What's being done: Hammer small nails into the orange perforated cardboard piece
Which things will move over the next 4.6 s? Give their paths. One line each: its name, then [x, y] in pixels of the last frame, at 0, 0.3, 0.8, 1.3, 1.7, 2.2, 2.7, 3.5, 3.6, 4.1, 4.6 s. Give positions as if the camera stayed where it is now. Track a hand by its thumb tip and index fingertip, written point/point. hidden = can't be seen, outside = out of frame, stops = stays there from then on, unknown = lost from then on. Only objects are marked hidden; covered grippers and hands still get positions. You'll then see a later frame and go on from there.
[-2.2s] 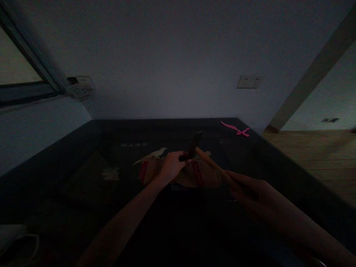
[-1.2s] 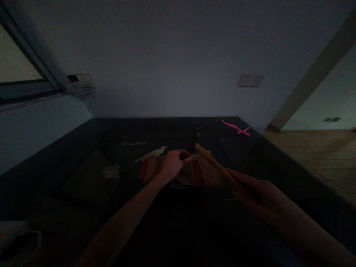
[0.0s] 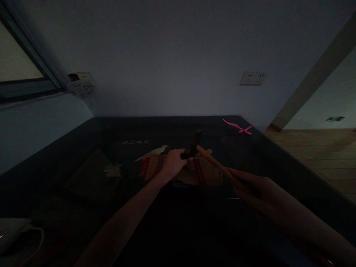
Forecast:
wooden-handled hammer: [216, 164] [217, 162] [217, 162] [219, 160] [217, 162] [215, 165] [219, 163] [210, 162] [209, 162] [204, 163] [201, 164]
left hand: [191, 159]/[191, 156] [191, 159]/[192, 157] [191, 159]/[192, 157] [191, 159]/[192, 157] [191, 159]/[192, 158] [191, 159]/[191, 156] [191, 159]/[192, 157] [178, 159]/[181, 155] [180, 157]/[181, 155] [179, 156]/[180, 153] [178, 157]/[179, 152]
right hand: [234, 189]/[220, 171] [236, 189]/[222, 170] [235, 189]/[220, 169] [237, 190]/[223, 168] [235, 190]/[221, 170] [234, 192]/[221, 170] [235, 192]/[222, 170] [222, 188]/[211, 167] [220, 188]/[211, 167] [215, 186]/[203, 165] [214, 189]/[202, 170]

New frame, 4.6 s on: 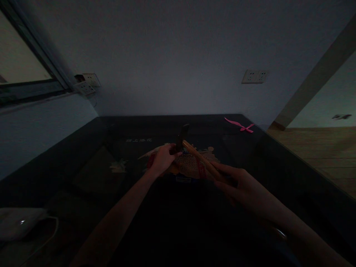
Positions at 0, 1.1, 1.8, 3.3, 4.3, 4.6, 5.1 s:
wooden-handled hammer: [202, 159] [212, 157] [222, 164] [286, 208] [296, 229] [273, 209] [243, 185]
orange perforated cardboard with nails and blue base: [185, 164] [185, 164] [185, 164] [185, 164] [221, 154] [233, 149] [235, 149]
left hand: [181, 154]/[181, 149] [183, 155]/[184, 153] [183, 154]/[184, 153] [171, 199]/[172, 199] [217, 166]/[214, 158] [230, 161]/[225, 151] [209, 181]/[209, 167]
right hand: [215, 182]/[203, 165] [223, 182]/[214, 162] [234, 189]/[226, 172] outside/[270, 233] [313, 245]/[305, 233] [286, 215]/[280, 207] [249, 185]/[248, 182]

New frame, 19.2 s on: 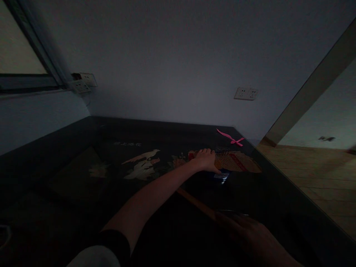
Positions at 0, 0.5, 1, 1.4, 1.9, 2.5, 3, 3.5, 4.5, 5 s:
wooden-handled hammer: [197, 203] [168, 181] [144, 162] [144, 159] stops
orange perforated cardboard with nails and blue base: [224, 161] [223, 161] [220, 162] [196, 171] [180, 184] [182, 186] stops
left hand: [222, 175]/[214, 154] [221, 174]/[213, 154] [216, 175]/[211, 155] [192, 187]/[191, 160] [181, 191]/[180, 162] [182, 174]/[182, 175] [182, 172]/[183, 173] stops

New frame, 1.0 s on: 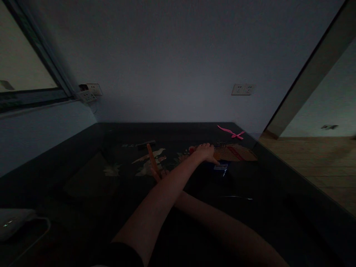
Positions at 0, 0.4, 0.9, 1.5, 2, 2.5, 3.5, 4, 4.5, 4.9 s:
orange perforated cardboard with nails and blue base: [221, 154] [200, 162] [187, 173] [189, 175] [190, 174] [190, 174] [190, 175] [190, 174] [190, 171] [191, 170]
left hand: [219, 166]/[213, 148] [198, 177]/[195, 154] [189, 179]/[186, 156] [188, 165]/[189, 166] [188, 164]/[189, 165] [189, 163]/[191, 164] [188, 166]/[190, 166] [190, 165]/[191, 165] [191, 161]/[192, 162] [192, 159]/[192, 160]
right hand: [151, 187]/[149, 178] [205, 190]/[199, 189] [198, 163]/[196, 159] [196, 164]/[194, 166] [196, 159]/[195, 162] [195, 164]/[191, 164] [194, 162]/[190, 162] [194, 161]/[190, 160] [194, 158]/[192, 160] [194, 156]/[192, 154]

